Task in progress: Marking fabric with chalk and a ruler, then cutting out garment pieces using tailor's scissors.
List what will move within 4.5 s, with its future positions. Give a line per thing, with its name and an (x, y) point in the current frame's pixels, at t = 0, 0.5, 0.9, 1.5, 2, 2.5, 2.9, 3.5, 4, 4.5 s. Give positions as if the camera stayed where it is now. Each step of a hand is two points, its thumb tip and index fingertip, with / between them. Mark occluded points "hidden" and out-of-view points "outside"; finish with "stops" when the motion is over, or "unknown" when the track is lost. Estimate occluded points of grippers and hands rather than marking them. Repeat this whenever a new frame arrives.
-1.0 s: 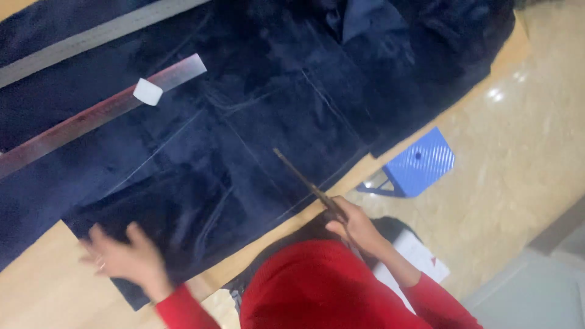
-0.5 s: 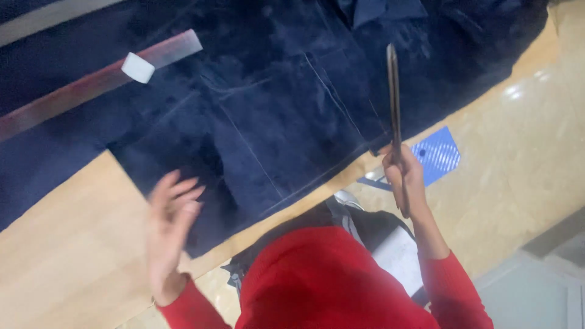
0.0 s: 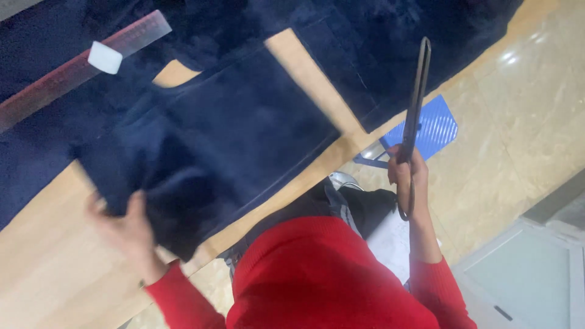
large metal tailor's scissors: (412, 126) (359, 129) (355, 141) (312, 180) (294, 181) (286, 196) (304, 184) (296, 191) (305, 112) (312, 100)
cut navy fabric garment piece: (210, 142) (151, 179) (149, 180) (122, 208) (121, 212) (121, 212) (121, 212) (121, 212) (121, 212) (122, 188)
left hand: (139, 194)/(91, 192) (274, 181)/(266, 152) (217, 176)/(184, 160) (157, 208)/(121, 194) (224, 233)/(203, 226) (220, 233)/(201, 225) (220, 233)/(201, 225) (219, 235)/(200, 225) (132, 258)/(107, 260) (32, 210)/(2, 223)
right hand: (400, 161)/(386, 152) (355, 163)/(351, 152) (350, 167)/(349, 156) (325, 190)/(308, 182) (297, 187)/(301, 186) (279, 212)/(293, 201) (308, 197)/(307, 185) (294, 206)/(299, 198) (321, 138)/(318, 120) (323, 122)/(321, 90)

